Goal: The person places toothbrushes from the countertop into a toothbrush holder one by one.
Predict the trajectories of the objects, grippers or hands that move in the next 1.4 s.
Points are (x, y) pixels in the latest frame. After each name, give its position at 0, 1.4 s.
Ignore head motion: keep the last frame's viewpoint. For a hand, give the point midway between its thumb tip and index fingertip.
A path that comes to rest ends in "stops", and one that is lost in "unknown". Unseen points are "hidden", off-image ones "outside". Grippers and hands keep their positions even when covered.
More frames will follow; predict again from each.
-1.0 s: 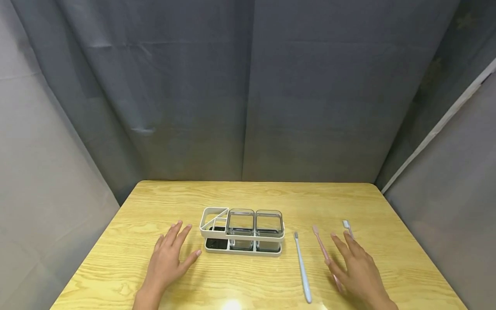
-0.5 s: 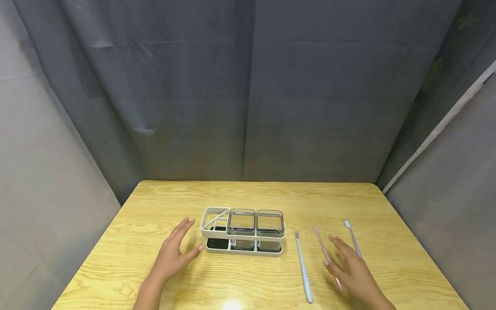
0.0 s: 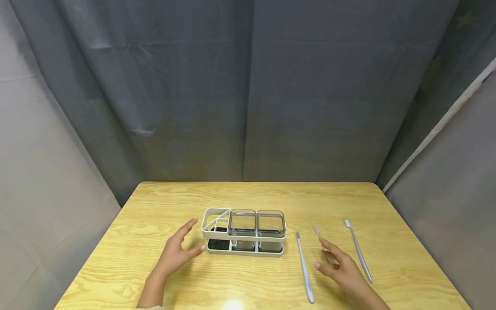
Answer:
left hand: (210, 230) (217, 219)
right hand: (322, 248) (308, 251)

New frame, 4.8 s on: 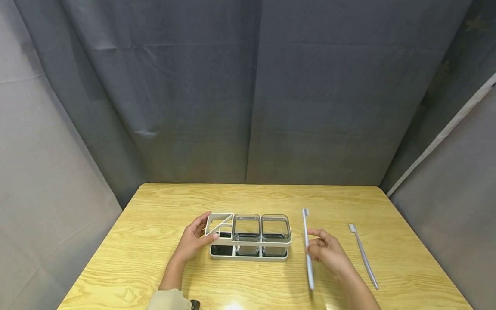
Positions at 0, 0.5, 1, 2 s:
light blue toothbrush: (308, 250) (306, 238) (300, 226) (282, 212)
right hand: (313, 238) (311, 227) (306, 220) (287, 210)

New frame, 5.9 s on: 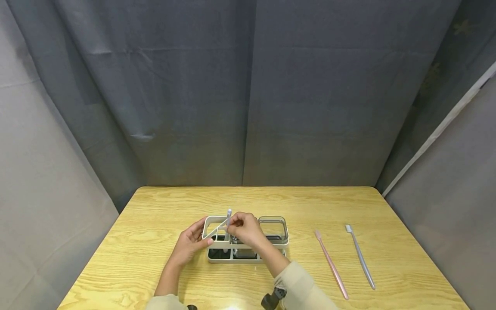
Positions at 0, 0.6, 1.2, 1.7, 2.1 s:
right hand: (235, 226) (239, 220) (249, 221) (262, 222) (274, 224)

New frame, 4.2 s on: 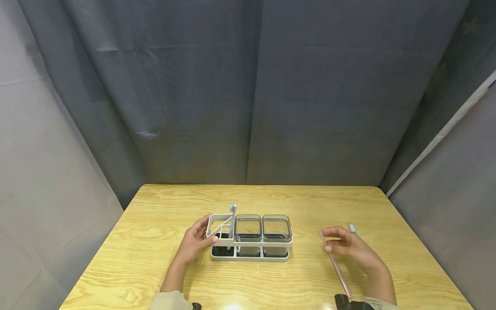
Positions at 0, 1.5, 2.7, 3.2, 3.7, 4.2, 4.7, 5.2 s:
pink toothbrush: (335, 263) (335, 263) (330, 260) (326, 255) (321, 242) (312, 233) (299, 223) (288, 219)
right hand: (330, 237) (337, 252) (333, 250) (329, 243) (324, 232) (316, 223) (304, 216) (294, 214)

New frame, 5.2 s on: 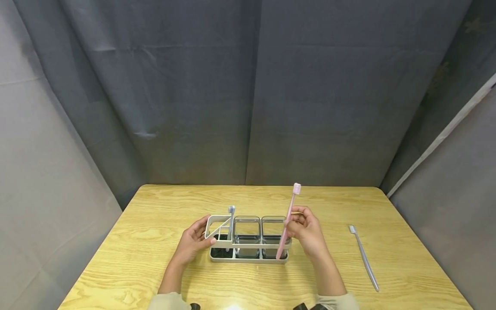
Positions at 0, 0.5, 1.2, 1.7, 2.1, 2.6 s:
pink toothbrush: (288, 221) (281, 216) (266, 212) (257, 212) (248, 214) (239, 217)
right hand: (293, 216) (287, 213) (273, 208) (262, 210) (254, 212) (246, 216)

